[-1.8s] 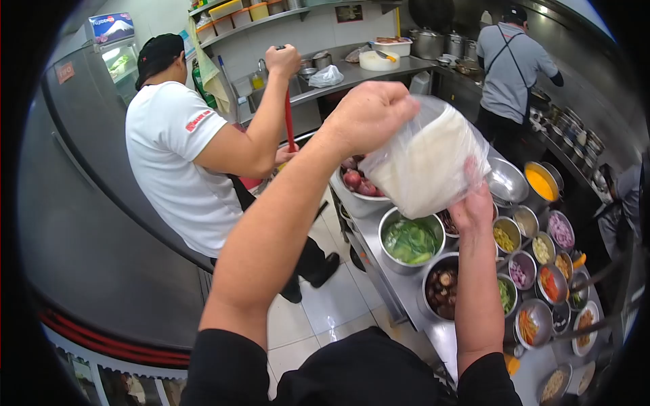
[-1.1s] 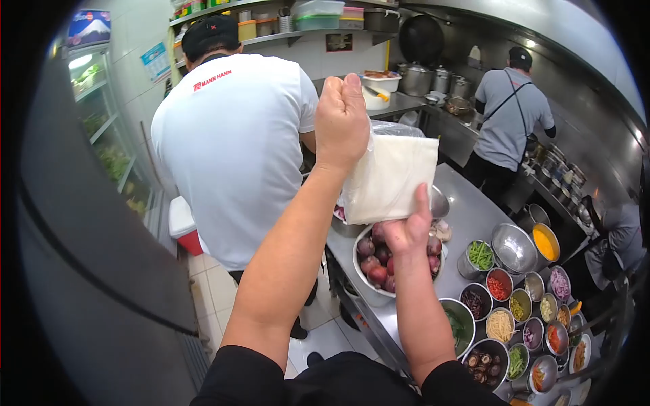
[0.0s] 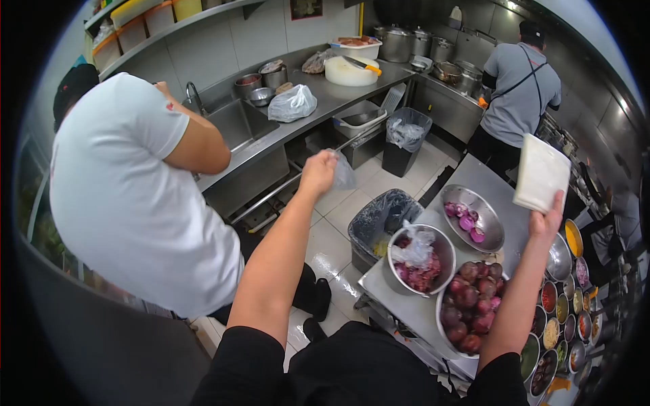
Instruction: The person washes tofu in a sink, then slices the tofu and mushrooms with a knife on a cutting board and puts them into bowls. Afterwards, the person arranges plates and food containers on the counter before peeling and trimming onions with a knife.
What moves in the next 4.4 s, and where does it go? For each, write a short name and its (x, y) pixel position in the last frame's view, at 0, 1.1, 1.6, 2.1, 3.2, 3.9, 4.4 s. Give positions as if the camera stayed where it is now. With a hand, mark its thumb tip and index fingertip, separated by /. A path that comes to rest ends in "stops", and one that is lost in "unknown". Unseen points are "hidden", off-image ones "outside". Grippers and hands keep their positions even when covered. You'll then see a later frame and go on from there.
white tofu block: (542, 175) (503, 131) (301, 77) (223, 96) (194, 132) (206, 132) (199, 127)
left hand: (334, 159)/(335, 158) (355, 166)/(354, 158) (219, 126)/(214, 116) (212, 118)/(206, 114) (182, 129)/(193, 123) (202, 124)/(196, 131) (185, 141)/(191, 133)
right hand: (560, 189)/(553, 181) (519, 132)/(514, 130) (311, 65)/(311, 69) (226, 86)/(229, 89) (191, 130)/(194, 121) (201, 116)/(196, 127) (186, 130)/(189, 122)

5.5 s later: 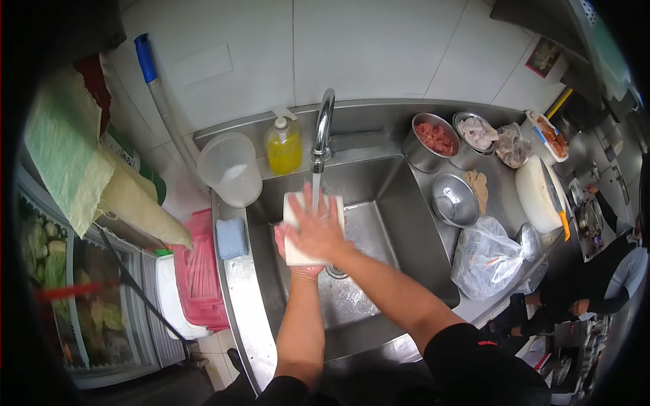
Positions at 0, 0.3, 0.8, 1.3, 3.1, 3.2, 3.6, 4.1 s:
white tofu block: (310, 229) (317, 237) (328, 258) (397, 267) hidden hidden hidden hidden
left hand: (275, 230)/(296, 203) (305, 211)/(318, 198) (323, 241)/(316, 243) (334, 192)/(325, 188) unknown
right hand: (282, 229)/(298, 193) (309, 205)/(314, 205) (339, 253)/(332, 252) (410, 270)/(405, 266) unknown

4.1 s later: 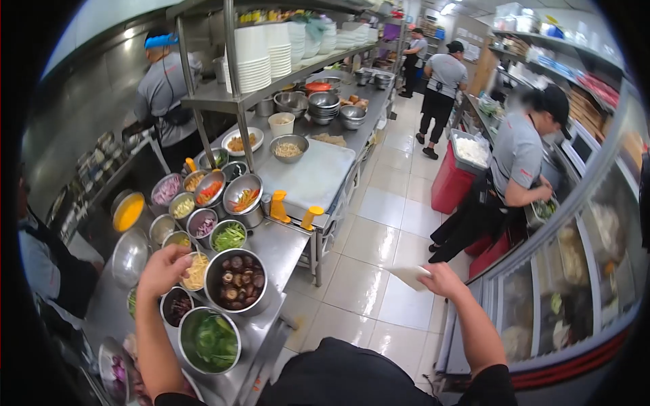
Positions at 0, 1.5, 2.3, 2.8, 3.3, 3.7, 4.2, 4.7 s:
white tofu block: (410, 276) (322, 176) stops
yellow-handled knife: hidden (296, 216) (320, 159) (304, 193) (307, 193) (314, 195) (317, 201) (333, 162)
beige wiping cloth: (328, 139) (328, 139) (328, 139) (328, 139) (328, 139) (328, 139) (322, 136) (349, 151)
left hand: (189, 261)/(189, 256) (312, 218)/(309, 223) (363, 163)/(343, 156) (330, 202)/(322, 211) (328, 198)/(322, 210) (334, 199)/(326, 209) (336, 210)/(334, 218) (346, 174)/(336, 174)
right hand: (419, 279)/(418, 272) (321, 130)/(312, 122) (330, 96)/(333, 88) (343, 90)/(343, 89) (341, 103)/(333, 94) (330, 146)/(321, 143) (330, 143)/(322, 138) (358, 150)/(346, 145)

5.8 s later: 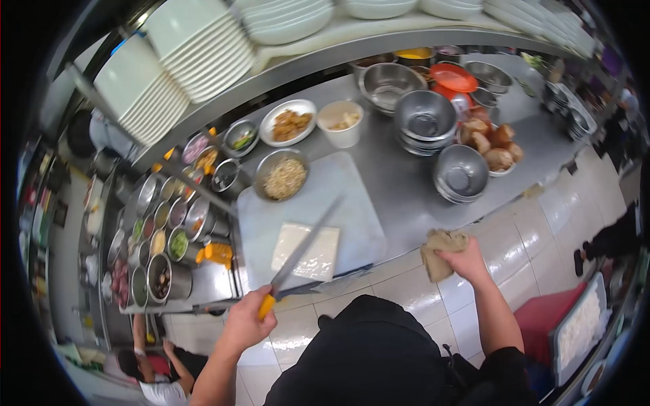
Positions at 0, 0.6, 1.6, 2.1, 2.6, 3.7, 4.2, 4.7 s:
yellow-handled knife: (298, 254) (246, 296) (248, 284) (272, 263) (283, 255) (306, 256) (313, 263) (304, 263)
beige wiping cloth: (442, 253) (418, 204) stops
small steel bowl: (426, 116) (423, 115) (378, 161) stops
left hand: (273, 312)/(270, 288) (245, 332)/(242, 331) (241, 315)/(236, 314) (257, 297)/(255, 297) (271, 289)/(266, 288) (295, 294)/(289, 291) (300, 299)/(295, 295) (292, 302)/(287, 298)
right hand: (439, 249)/(444, 233) (404, 159)/(405, 143) (314, 233)/(313, 220) (295, 236)/(292, 227) (295, 236)/(292, 228) (319, 233)/(317, 229) (329, 234)/(327, 231) (329, 234)/(326, 229)

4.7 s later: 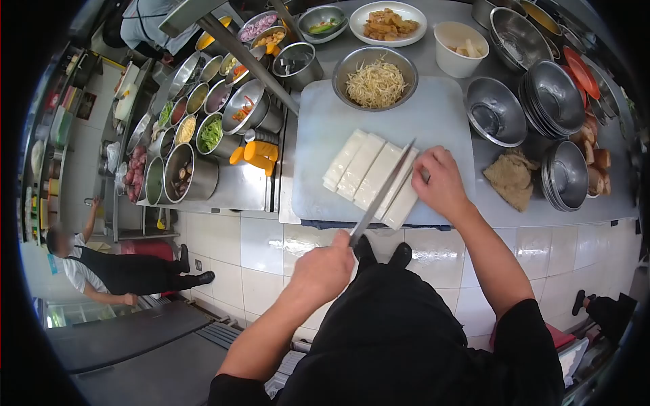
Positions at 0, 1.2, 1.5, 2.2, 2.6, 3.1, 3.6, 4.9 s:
white tofu block: (372, 179) (369, 178) (373, 176) (383, 176) (418, 181) (459, 175) (467, 178) (491, 99)
yellow-handled knife: (378, 201) (370, 199) (304, 208) (311, 142) (311, 142) (311, 142) (311, 142) (311, 136)
left hand: (350, 250)/(342, 241) (342, 242)/(334, 236) (292, 251)/(284, 243) (355, 171)/(338, 158) (395, 182)/(372, 168) (443, 184)/(425, 174) (460, 181)/(458, 168) (318, 179)/(300, 155)
right hand: (419, 174)/(418, 167) (402, 181)/(401, 169) (405, 222)/(400, 173) (443, 219)/(477, 195) (458, 195)/(472, 184) (479, 167)/(471, 166) (478, 179)/(474, 168) (467, 111)/(463, 83)

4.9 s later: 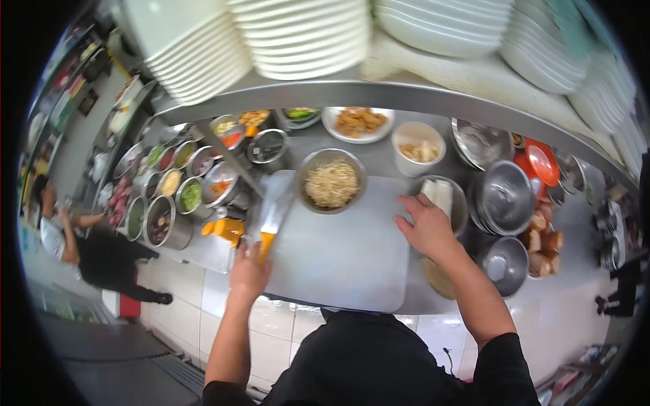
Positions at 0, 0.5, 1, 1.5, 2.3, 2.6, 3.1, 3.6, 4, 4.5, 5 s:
yellow-handled knife: (271, 223) (279, 235) (236, 279) (231, 279) (261, 275) (289, 278) (299, 282) (300, 283) (300, 285) (302, 285) (307, 284)
brown mushrooms: hidden hidden hidden (162, 224) (315, 281) (317, 282) (318, 281) (319, 279) (319, 274) stops
left hand: (271, 261)/(259, 239) (267, 280)/(266, 255) (222, 290)/(230, 271) (216, 288)/(226, 272) (223, 301)/(229, 286) (250, 300)/(251, 288) (253, 299)/(253, 291) (253, 296)/(256, 289) (253, 296)/(257, 289) (255, 295)/(259, 289) (263, 294)/(264, 287)
right hand: (399, 222)/(402, 196) (297, 232)/(297, 206) (163, 222)/(161, 217) (162, 225)/(158, 222) (313, 290)/(315, 277) (318, 290)/(320, 282) (320, 291)/(320, 284) (320, 290)/(321, 285) stops

